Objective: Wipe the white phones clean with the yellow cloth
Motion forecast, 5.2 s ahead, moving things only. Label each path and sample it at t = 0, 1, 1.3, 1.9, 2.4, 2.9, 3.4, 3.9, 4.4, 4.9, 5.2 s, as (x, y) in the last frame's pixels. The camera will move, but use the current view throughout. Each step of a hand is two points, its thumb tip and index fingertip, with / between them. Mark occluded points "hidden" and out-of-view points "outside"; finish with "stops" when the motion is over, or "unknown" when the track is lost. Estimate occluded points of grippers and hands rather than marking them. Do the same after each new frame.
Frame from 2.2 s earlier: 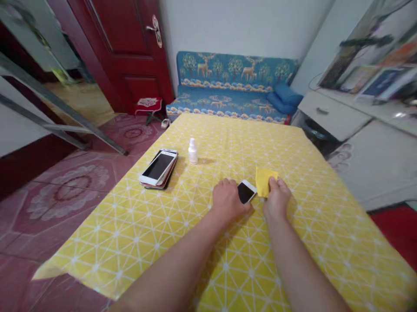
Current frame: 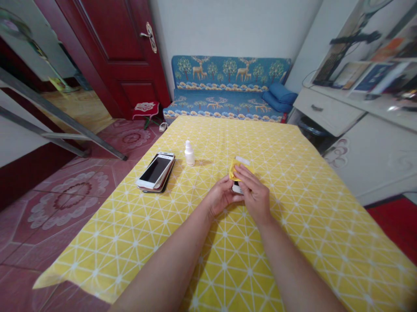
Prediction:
small white iPhone: (240, 174) (236, 173) (243, 180) (237, 176) (233, 172) (224, 167) (221, 166) (220, 169) (241, 177) (250, 192) (237, 176)
yellow cloth: (235, 170) (258, 180) (261, 175) (248, 172) (242, 171) (238, 175) (237, 176) (235, 179) (258, 180) (253, 168) (244, 172)
left hand: (237, 180)/(239, 177) (234, 175)/(240, 172) (240, 183)/(246, 178) (234, 177)/(239, 178) (234, 177)/(236, 178) (230, 174)/(229, 174) (228, 173)/(226, 173) (231, 174)/(228, 172) (218, 167)/(244, 175) (247, 192)/(249, 199) (236, 178)/(239, 181)
right hand: (241, 182)/(234, 172) (267, 175)/(266, 180) (268, 173)/(263, 171) (251, 177)/(249, 168) (247, 182)/(243, 171) (244, 180)/(239, 174) (242, 182)/(237, 174) (235, 183)/(231, 180) (261, 174)/(259, 171) (259, 173)/(257, 169) (249, 177)/(246, 173)

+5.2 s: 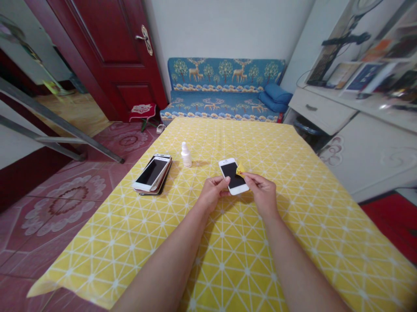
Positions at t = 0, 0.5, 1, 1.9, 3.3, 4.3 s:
small white iPhone: (233, 176) (215, 164) (221, 168) (222, 171) (221, 176) (219, 175)
yellow cloth: (240, 172) (232, 183) (243, 177) (216, 183) (226, 181) (224, 182)
left hand: (232, 178)/(236, 181) (218, 170)/(218, 174) (221, 171)/(222, 172) (218, 172)/(232, 173) (213, 171)/(222, 170) (211, 170)/(219, 170)
right hand: (246, 177)/(243, 173) (235, 182)/(232, 177) (248, 175)/(247, 171) (226, 188)/(215, 181) (234, 187)/(226, 182) (231, 187)/(224, 180)

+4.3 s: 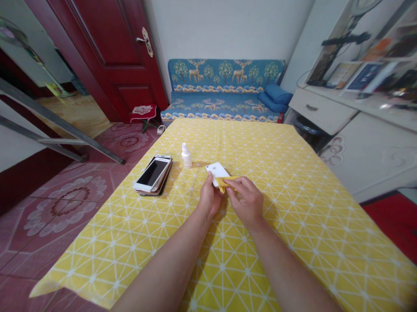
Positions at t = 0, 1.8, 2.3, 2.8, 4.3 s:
small white iPhone: (220, 175) (237, 200) (239, 206) hidden (214, 171)
yellow cloth: (224, 183) (251, 178) (247, 181) (241, 178) (237, 194)
left hand: (212, 171)/(219, 170) (231, 194)/(240, 196) (233, 200)/(240, 201) unknown
right hand: (231, 188)/(224, 181) (255, 182)/(253, 179) (254, 183)/(253, 192) (246, 179)/(243, 181) (239, 180)/(232, 173)

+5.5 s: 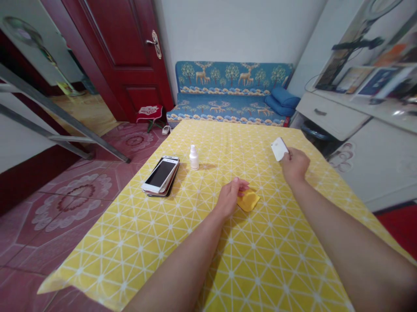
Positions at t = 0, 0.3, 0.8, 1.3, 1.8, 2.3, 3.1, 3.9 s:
larger white phone: (160, 174) (160, 174) (160, 174) (160, 174) (160, 174) (160, 174) (169, 173) (223, 193)
left hand: (237, 177)/(249, 185) (238, 177)/(249, 186) (239, 177)/(249, 186) (241, 179)/(250, 187) (242, 180)/(249, 187) (212, 170)/(215, 166) (173, 179)/(162, 168) (229, 198)/(217, 180)

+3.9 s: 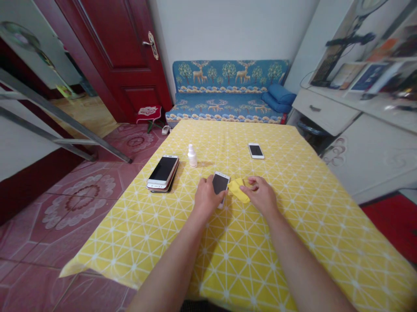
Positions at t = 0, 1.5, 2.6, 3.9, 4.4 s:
yellow cloth: (239, 190) (236, 197) (236, 197) (234, 175) (231, 200)
larger white phone: (219, 187) (233, 188) stops
left hand: (225, 192)/(214, 176) (233, 206)/(229, 184) (230, 206)/(229, 187) stops
right hand: (242, 187)/(248, 183) (243, 203)/(232, 197) (247, 203)/(233, 202) (239, 177)/(233, 177) (241, 203)/(230, 206)

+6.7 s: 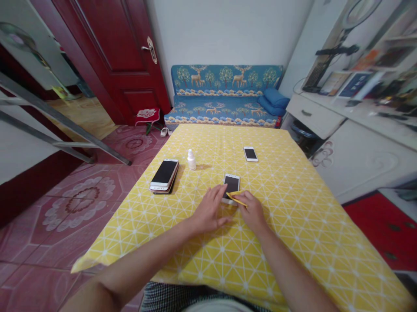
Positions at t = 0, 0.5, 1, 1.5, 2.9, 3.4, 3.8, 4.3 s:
yellow cloth: (236, 198) (226, 200) (250, 192) (248, 191) (228, 193) (222, 196) (227, 195) (243, 175)
left hand: (232, 222)/(229, 188) (227, 211)/(225, 181) (236, 210)/(228, 188) (233, 194)/(229, 183) (225, 188)/(231, 190) (221, 183)/(230, 181) (221, 186)/(227, 181) (227, 191)/(236, 182)
right hand: (241, 202)/(230, 196) (232, 206)/(223, 201) (250, 192)/(246, 185) (249, 191)/(245, 186) (231, 198)/(220, 190) (229, 200)/(216, 193) (233, 196)/(222, 188) (246, 181)/(237, 169)

